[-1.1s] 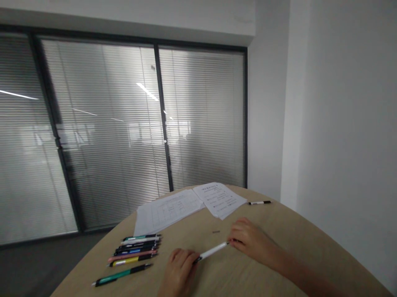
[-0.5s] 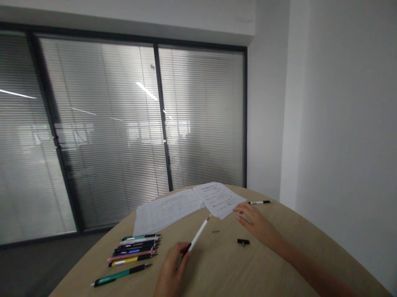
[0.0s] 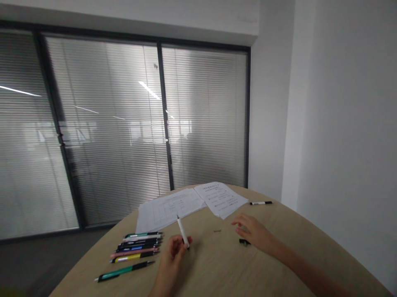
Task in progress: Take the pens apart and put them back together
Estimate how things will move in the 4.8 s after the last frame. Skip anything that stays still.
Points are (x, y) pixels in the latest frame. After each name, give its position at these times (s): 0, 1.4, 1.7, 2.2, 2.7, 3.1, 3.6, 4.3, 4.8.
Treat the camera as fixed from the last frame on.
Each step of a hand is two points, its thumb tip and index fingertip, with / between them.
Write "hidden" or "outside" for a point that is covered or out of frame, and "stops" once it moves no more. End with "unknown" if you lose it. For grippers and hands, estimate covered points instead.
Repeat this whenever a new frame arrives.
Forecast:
white pen barrel: (184, 234) (199, 244) (200, 242) (202, 243) (205, 246) (206, 246) stops
left hand: (188, 243)/(186, 242) (190, 253)/(194, 253) (190, 254)/(193, 253) (192, 255)/(194, 255) (193, 258)/(197, 258) (194, 260)/(199, 259) stops
right hand: (237, 229)/(232, 227) (223, 234)/(217, 234) (220, 231)/(217, 234) (227, 222)/(222, 226) (227, 225)/(218, 224) (226, 227)/(217, 226) (226, 232)/(217, 233) (226, 234)/(220, 233) (229, 236)/(221, 231)

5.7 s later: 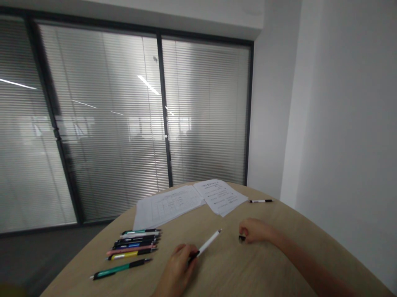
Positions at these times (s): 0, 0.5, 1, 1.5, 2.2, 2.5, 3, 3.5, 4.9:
white pen barrel: (206, 244) (207, 245) (207, 245) (207, 245) (207, 246) (208, 246) (207, 248) (206, 255) (206, 247)
black rubber pen grip: (243, 237) (231, 218) (226, 226) (224, 228) (224, 229) (224, 230) (223, 233) (217, 246) (215, 239)
silver pen tip cone: (241, 241) (241, 241) (241, 241) (241, 241) (241, 241) (241, 241) hidden hidden (225, 228)
right hand: (248, 242)/(241, 238) (237, 224)/(225, 217) (229, 228)/(225, 221) (229, 229)/(226, 223) (229, 232)/(226, 228) (229, 233)/(226, 228) (228, 235)/(224, 231) (223, 247)/(218, 246) (229, 231)/(223, 230)

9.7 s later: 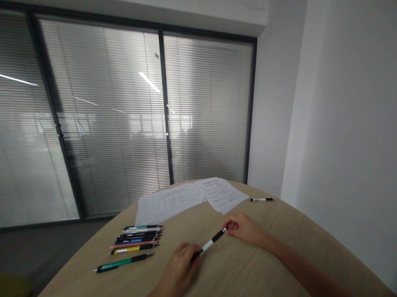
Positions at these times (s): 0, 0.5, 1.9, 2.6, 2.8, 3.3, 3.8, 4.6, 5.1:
right hand: (228, 233)/(223, 231) (226, 230)/(224, 233) (224, 226)/(233, 243) (229, 230)/(224, 228) (230, 228)/(225, 227) (228, 230)/(223, 229) (228, 232)/(224, 232) (230, 231)/(223, 222) (226, 228)/(226, 233)

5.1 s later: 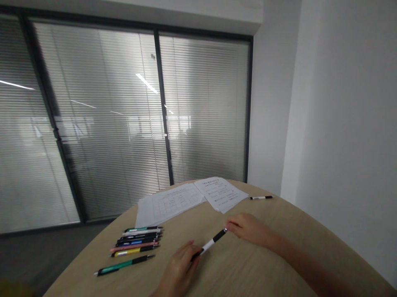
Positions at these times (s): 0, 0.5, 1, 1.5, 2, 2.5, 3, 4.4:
white pen barrel: (209, 244) (209, 246) (210, 246) (210, 244) (208, 242) (209, 243) (205, 257) (241, 221)
black rubber pen grip: (219, 235) (219, 238) (220, 239) (220, 236) (218, 234) (220, 235) hidden (241, 238)
silver pen tip cone: (226, 229) (227, 233) (228, 234) (227, 231) (225, 228) (227, 230) hidden (241, 250)
left hand: (198, 258)/(202, 253) (198, 258)/(202, 254) (199, 258)/(202, 254) (200, 258)/(202, 254) (199, 256)/(201, 250) (199, 257)/(202, 253) (195, 254)/(189, 233) (192, 238)/(190, 237)
right hand: (226, 227)/(226, 232) (228, 232)/(233, 239) (228, 235)/(230, 237) (229, 234)/(227, 234) (227, 231)/(225, 231) (228, 230)/(227, 235) (211, 268)/(195, 252) (239, 193)/(244, 210)

